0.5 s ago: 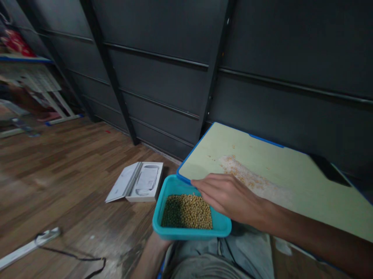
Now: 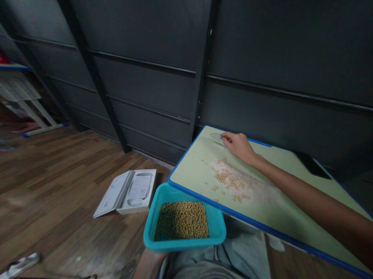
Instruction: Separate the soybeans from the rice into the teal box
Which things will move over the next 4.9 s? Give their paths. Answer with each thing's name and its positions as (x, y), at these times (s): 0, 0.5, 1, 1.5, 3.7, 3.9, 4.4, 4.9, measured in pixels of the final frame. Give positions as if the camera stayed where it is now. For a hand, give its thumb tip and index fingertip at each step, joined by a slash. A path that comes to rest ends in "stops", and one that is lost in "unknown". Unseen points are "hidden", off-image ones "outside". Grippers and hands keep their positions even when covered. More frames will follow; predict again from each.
teal plastic box: (184, 219) (186, 220) (186, 219) (187, 219) hidden (198, 227) stops
clear plastic protractor: (217, 138) (213, 144) (199, 151) (192, 160) (202, 184) (202, 187) (203, 193) (205, 192)
right hand: (224, 140)/(220, 137) (218, 146)/(213, 145) (206, 151)/(200, 150) (201, 158)/(193, 158) (215, 186)/(204, 181) (215, 189)/(205, 183) (218, 194)/(207, 187) (219, 194)/(209, 188)

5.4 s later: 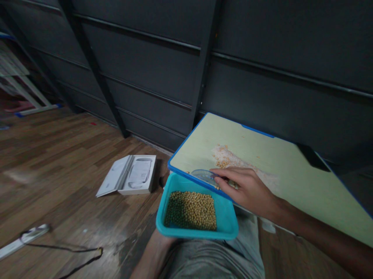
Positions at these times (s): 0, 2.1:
teal plastic box: (196, 209) (203, 217)
clear plastic protractor: (204, 177) (231, 175)
left hand: (177, 196)/(176, 199) (178, 202)/(188, 203)
right hand: (218, 181)/(208, 174) (244, 179)/(234, 170)

